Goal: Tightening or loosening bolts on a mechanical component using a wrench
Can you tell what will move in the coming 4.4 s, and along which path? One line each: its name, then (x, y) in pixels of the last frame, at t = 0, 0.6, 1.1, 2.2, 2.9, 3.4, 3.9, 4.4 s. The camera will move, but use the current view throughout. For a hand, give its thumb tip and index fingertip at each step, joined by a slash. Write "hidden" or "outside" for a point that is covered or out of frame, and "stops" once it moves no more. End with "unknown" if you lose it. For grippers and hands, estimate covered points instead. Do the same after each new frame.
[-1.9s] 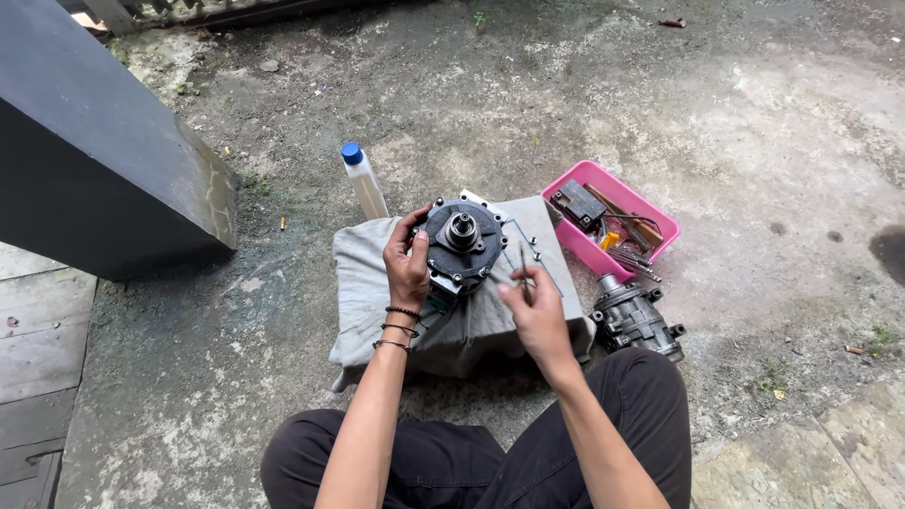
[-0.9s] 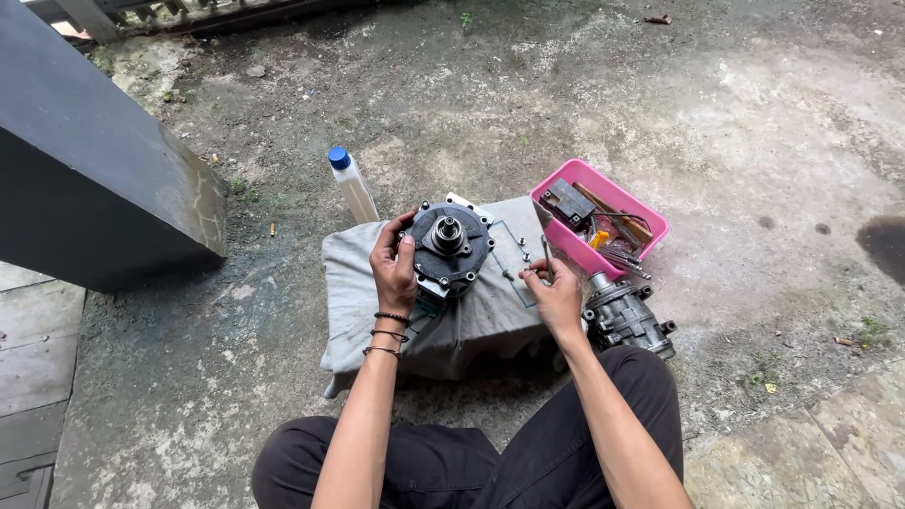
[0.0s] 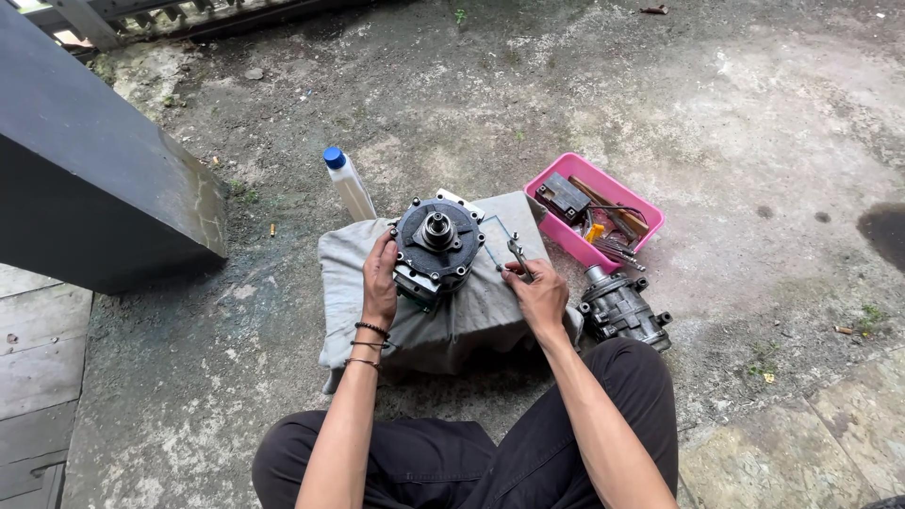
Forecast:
silver open-end wrench: (525, 266) (534, 265) (499, 256) (456, 197) (472, 208) (495, 225) (466, 298) (469, 296)
round metal compressor assembly with shaft: (436, 245) (442, 248) (437, 244) (414, 240) (429, 238) stops
left hand: (390, 248)/(398, 230) (381, 265)/(388, 245) (425, 223)/(426, 203) (377, 240)/(374, 222) (391, 231)/(389, 208) (406, 213)/(403, 193) (403, 214)/(398, 202) (407, 207)/(410, 194)
right hand: (505, 273)/(508, 267) (516, 273)/(521, 262) (467, 235)/(473, 242) (434, 204)/(442, 205) (449, 206)/(460, 217) (494, 219)/(475, 224) (462, 282)/(457, 281) (461, 278)/(447, 283)

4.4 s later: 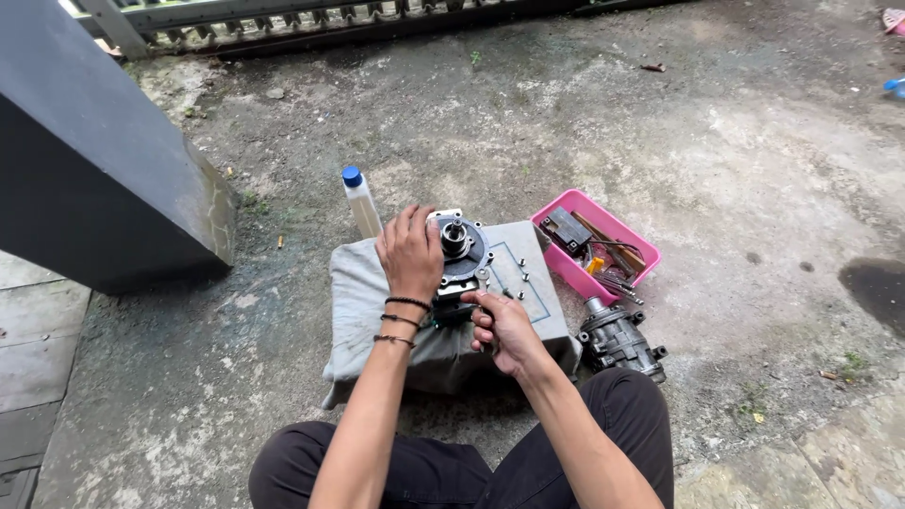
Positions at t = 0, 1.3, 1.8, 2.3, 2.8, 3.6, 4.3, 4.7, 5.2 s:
silver open-end wrench: (486, 308) (518, 255) (492, 317) (477, 316) (496, 306) (498, 314) (526, 276) (522, 304) (492, 313)
left hand: (435, 219)/(437, 206) (486, 236)/(464, 214) (489, 228)/(465, 207) (488, 230)/(465, 209) (487, 230)/(464, 209) (482, 225)/(465, 208) (478, 250)/(467, 212) stops
right hand: (480, 290)/(465, 295) (514, 261)/(519, 276) (490, 302)/(481, 302) (479, 298)/(471, 299) (491, 287)/(484, 291) (497, 303)/(490, 301) (522, 274)/(521, 280) (525, 297)/(515, 295) (492, 299)/(487, 297)

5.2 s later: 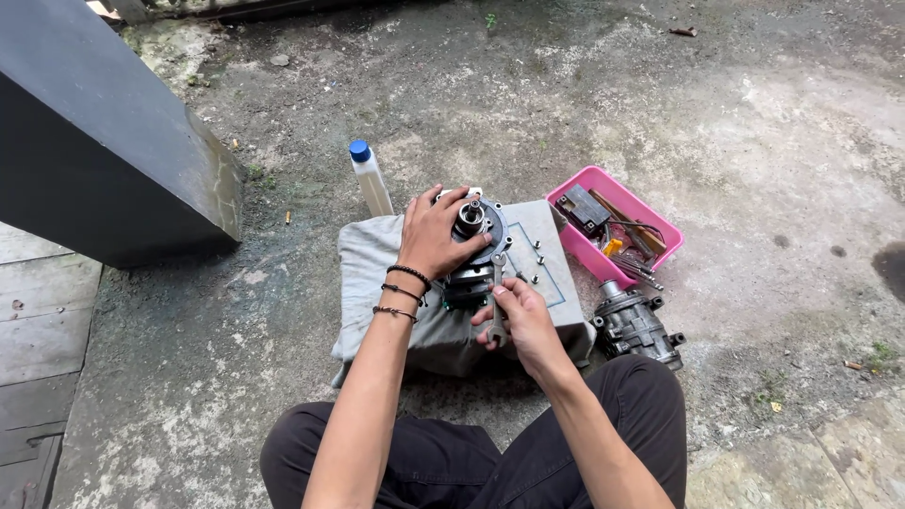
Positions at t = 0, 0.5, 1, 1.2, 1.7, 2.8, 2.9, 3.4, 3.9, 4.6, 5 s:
silver open-end wrench: (498, 303) (475, 298) (473, 294) (534, 285) (509, 301) (563, 282) (575, 270) (492, 302) (532, 281) (486, 299) (481, 297)
right hand: (499, 287)/(493, 286) (480, 282)/(474, 282) (481, 278)/(472, 282) (534, 272)/(526, 284) (510, 298)/(502, 291) (555, 270)/(547, 272) (578, 268)/(567, 268) (491, 302)/(490, 292) (533, 270)/(526, 275) (487, 297)/(489, 286) (483, 291)/(482, 283)

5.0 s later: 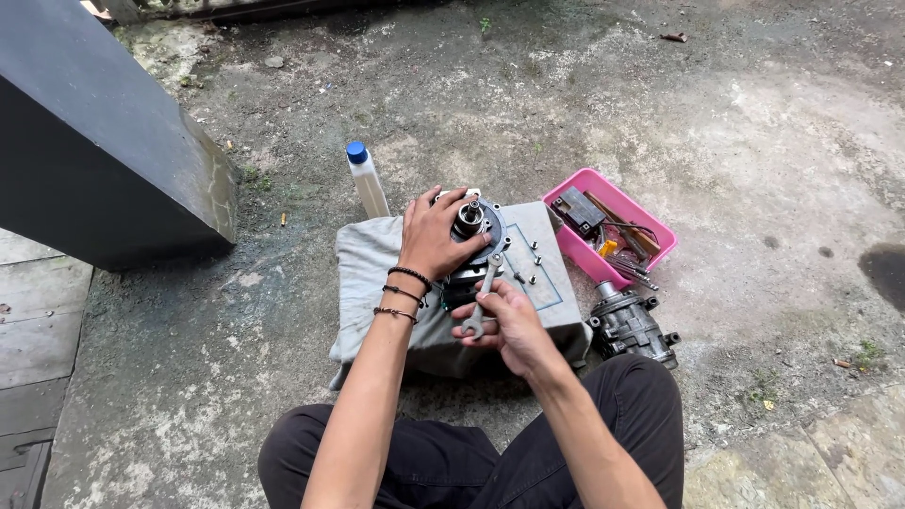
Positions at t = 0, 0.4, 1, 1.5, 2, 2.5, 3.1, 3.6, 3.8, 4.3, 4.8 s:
silver open-end wrench: (482, 297) (568, 281) (486, 299) (535, 275) (506, 306) (485, 301) (484, 299) (488, 297) (502, 295) (534, 297) (484, 298)
right hand: (484, 291)/(483, 284) (573, 277)/(559, 267) (487, 297)/(486, 285) (545, 273)/(533, 268) (512, 311)/(508, 290) (486, 306)/(490, 290) (482, 307)/(488, 291) (489, 298)/(493, 284) (502, 288)/(498, 277) (542, 300)/(535, 284) (485, 296)/(486, 284)

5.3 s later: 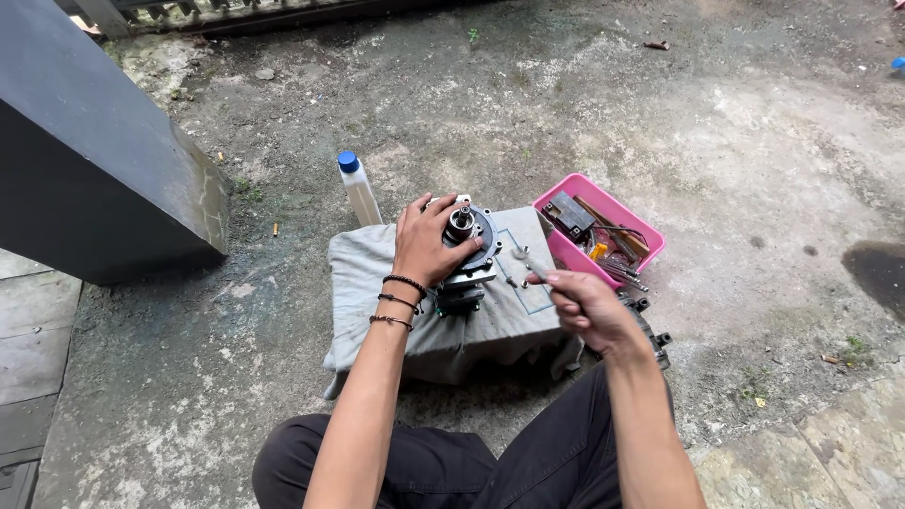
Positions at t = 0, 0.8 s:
silver open-end wrench: (546, 277) (474, 299)
right hand: (551, 276)/(538, 274) (473, 296)/(471, 291)

